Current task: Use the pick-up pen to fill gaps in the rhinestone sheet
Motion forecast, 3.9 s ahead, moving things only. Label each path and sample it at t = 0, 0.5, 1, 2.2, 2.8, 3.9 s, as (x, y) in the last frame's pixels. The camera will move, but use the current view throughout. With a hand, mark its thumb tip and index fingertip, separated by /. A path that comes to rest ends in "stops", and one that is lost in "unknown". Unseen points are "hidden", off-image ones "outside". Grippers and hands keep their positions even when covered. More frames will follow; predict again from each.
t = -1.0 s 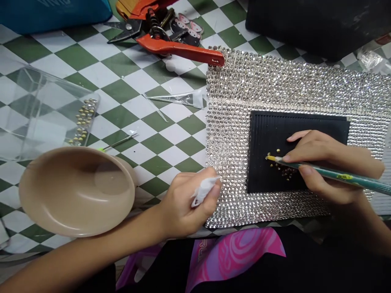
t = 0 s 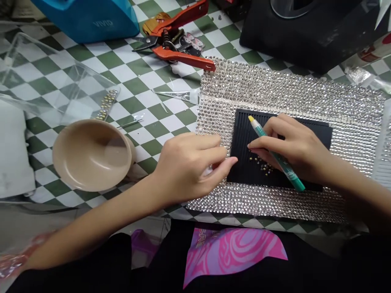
green pick-up pen with yellow tip: (277, 154) (322, 153) (326, 152) (329, 170) (327, 173) (336, 170)
left hand: (236, 158)/(215, 169) (259, 149)/(269, 148) (269, 149)/(268, 144) (273, 149)/(264, 152) (282, 153)/(276, 145) (276, 147)/(267, 158)
right hand: (257, 149)/(256, 151) (269, 148)/(274, 150) (268, 146)/(274, 150) (278, 156)/(288, 167) (287, 153)/(295, 167) (277, 155)/(295, 172)

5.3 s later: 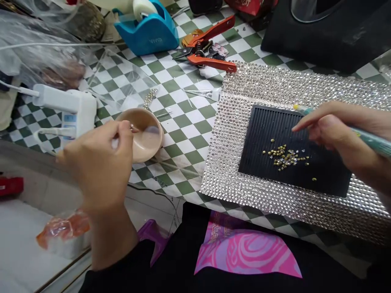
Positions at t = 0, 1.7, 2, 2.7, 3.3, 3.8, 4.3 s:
green pick-up pen with yellow tip: (357, 135) hidden hidden hidden (319, 180) (320, 177) (303, 119)
crumpled white tissue: (115, 143) hidden (273, 215) hidden hidden hidden hidden
small metallic bead cluster: (133, 128) (154, 140) stops

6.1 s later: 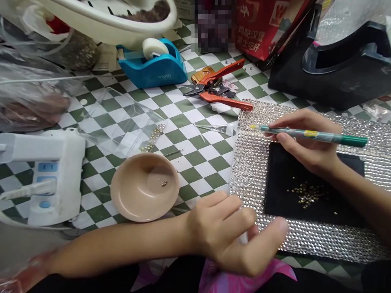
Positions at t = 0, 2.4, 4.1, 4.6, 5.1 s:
green pick-up pen with yellow tip: (310, 135) (371, 235) (362, 212) (358, 189) (355, 165)
crumpled white tissue: (244, 237) (237, 216) (236, 216) (235, 215) (236, 218)
left hand: (248, 224)/(274, 228) (243, 196)/(258, 193) stops
right hand: (274, 136)/(270, 127) (333, 217)/(337, 206) (330, 194)/(328, 188) unknown

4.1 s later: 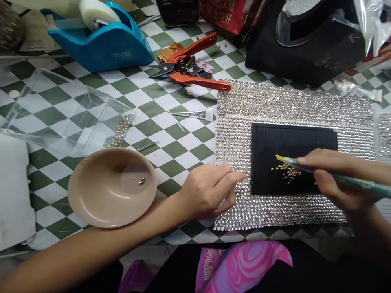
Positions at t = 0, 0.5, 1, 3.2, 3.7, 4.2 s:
green pick-up pen with yellow tip: (337, 177) (334, 155) (330, 132) (341, 184) (336, 155) (330, 118)

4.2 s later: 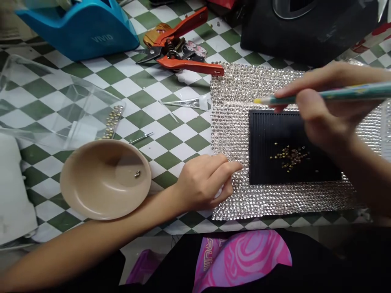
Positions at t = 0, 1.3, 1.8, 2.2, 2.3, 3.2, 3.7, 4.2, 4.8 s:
green pick-up pen with yellow tip: (333, 95) (367, 152) (350, 174) (357, 162) (358, 151) (289, 76) hidden hidden (327, 89)
right hand: (299, 91)/(279, 97) (336, 145)/(347, 130) (317, 166)/(325, 157) (335, 152)/(341, 142) (342, 140)/(344, 130) (240, 94)/(242, 101) unknown

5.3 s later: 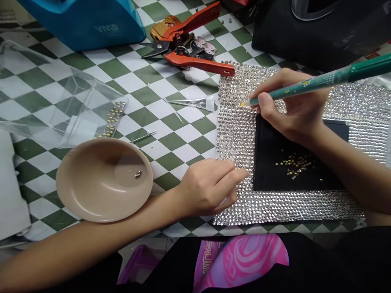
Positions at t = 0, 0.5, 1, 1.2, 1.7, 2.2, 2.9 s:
green pick-up pen with yellow tip: (313, 84) (326, 84) (309, 87) (328, 88) (348, 140) (364, 179) (317, 89)
right hand: (255, 97)/(252, 104) (266, 94)/(262, 103) (254, 100)/(252, 106) (268, 98)/(264, 106) unknown

